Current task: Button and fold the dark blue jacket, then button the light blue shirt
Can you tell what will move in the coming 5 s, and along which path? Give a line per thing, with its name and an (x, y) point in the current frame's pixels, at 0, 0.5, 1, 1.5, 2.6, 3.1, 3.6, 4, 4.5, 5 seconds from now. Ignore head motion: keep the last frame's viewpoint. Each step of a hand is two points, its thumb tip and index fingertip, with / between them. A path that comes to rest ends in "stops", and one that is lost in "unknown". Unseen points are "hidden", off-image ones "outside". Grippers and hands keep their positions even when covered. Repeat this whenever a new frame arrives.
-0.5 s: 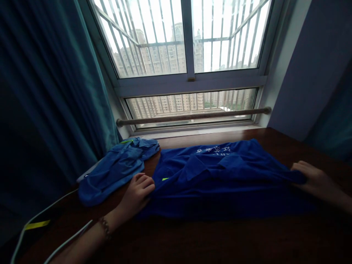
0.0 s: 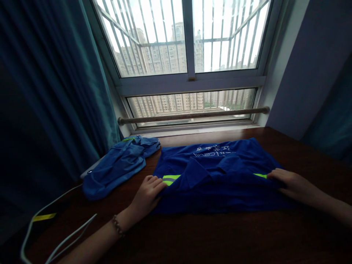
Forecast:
dark blue jacket: (217, 177) (217, 180) (215, 176) (245, 180) (286, 164) (283, 158) (263, 151) stops
light blue shirt: (120, 164) (120, 164) (120, 164) (120, 164) (120, 164) (120, 164) (120, 164) (120, 164) (140, 169) (168, 177)
left hand: (161, 191)/(166, 188) (173, 195)/(178, 187) (181, 201)/(192, 191) (182, 165)/(191, 157) (185, 169)/(191, 162) (186, 169)/(190, 162) (185, 169)/(189, 162) (182, 167)/(184, 159) unknown
right hand: (279, 186)/(269, 180) (270, 180)/(262, 173) (241, 193)/(230, 176) (239, 200)/(224, 177) (260, 156)/(258, 148) (266, 157)/(262, 149) (247, 142)/(250, 135) (199, 157)/(202, 150) (200, 160)/(201, 155) (199, 158)/(197, 154)

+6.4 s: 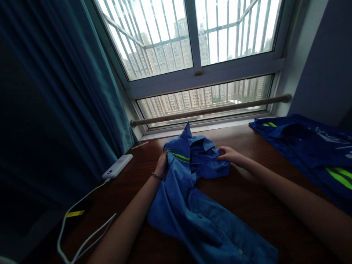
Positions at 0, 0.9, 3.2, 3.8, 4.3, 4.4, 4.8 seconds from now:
light blue shirt: (187, 187) (201, 183) (220, 195) (220, 201) (217, 195) (216, 193) (217, 192)
left hand: (166, 148)/(173, 147) (175, 152)/(165, 143) unknown
right hand: (217, 158)/(215, 153) (248, 131)/(246, 127) (237, 169)/(232, 167) (213, 175)/(211, 163) (201, 157)/(204, 153) (203, 158)/(204, 153) unknown

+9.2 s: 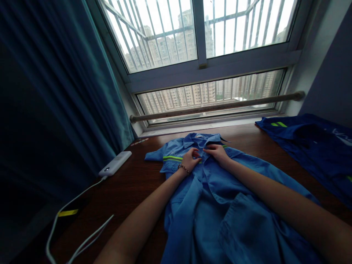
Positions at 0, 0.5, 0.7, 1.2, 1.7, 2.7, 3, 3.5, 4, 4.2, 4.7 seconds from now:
right hand: (204, 150)/(204, 148) (201, 153)/(198, 153) (201, 151)/(199, 155) (203, 152)/(201, 157) (203, 155)/(201, 155) stops

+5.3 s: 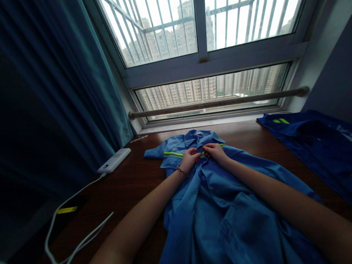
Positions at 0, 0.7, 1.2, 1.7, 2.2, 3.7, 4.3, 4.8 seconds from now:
left hand: (204, 153)/(199, 153) (201, 152)/(199, 153) (203, 147)/(201, 148) (203, 148)/(202, 149) (202, 167)/(197, 164) (208, 153)/(205, 151) (210, 160)/(207, 151) (207, 154)/(209, 146)
right hand: (203, 148)/(202, 149) (201, 157)/(200, 150) (204, 162)/(205, 161) (208, 153)/(206, 154) (204, 156)/(206, 151) (210, 152)/(210, 146) (211, 157)/(205, 151) (209, 152)/(208, 149)

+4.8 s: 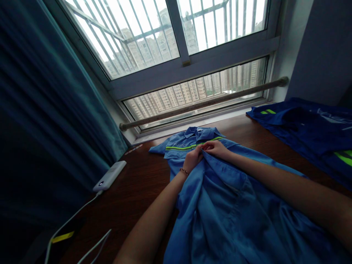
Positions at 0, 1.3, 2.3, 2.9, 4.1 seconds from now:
left hand: (203, 155)/(203, 146) (203, 152)/(200, 154) (202, 151)/(201, 150) (203, 153)/(202, 149) (203, 156)/(204, 153)

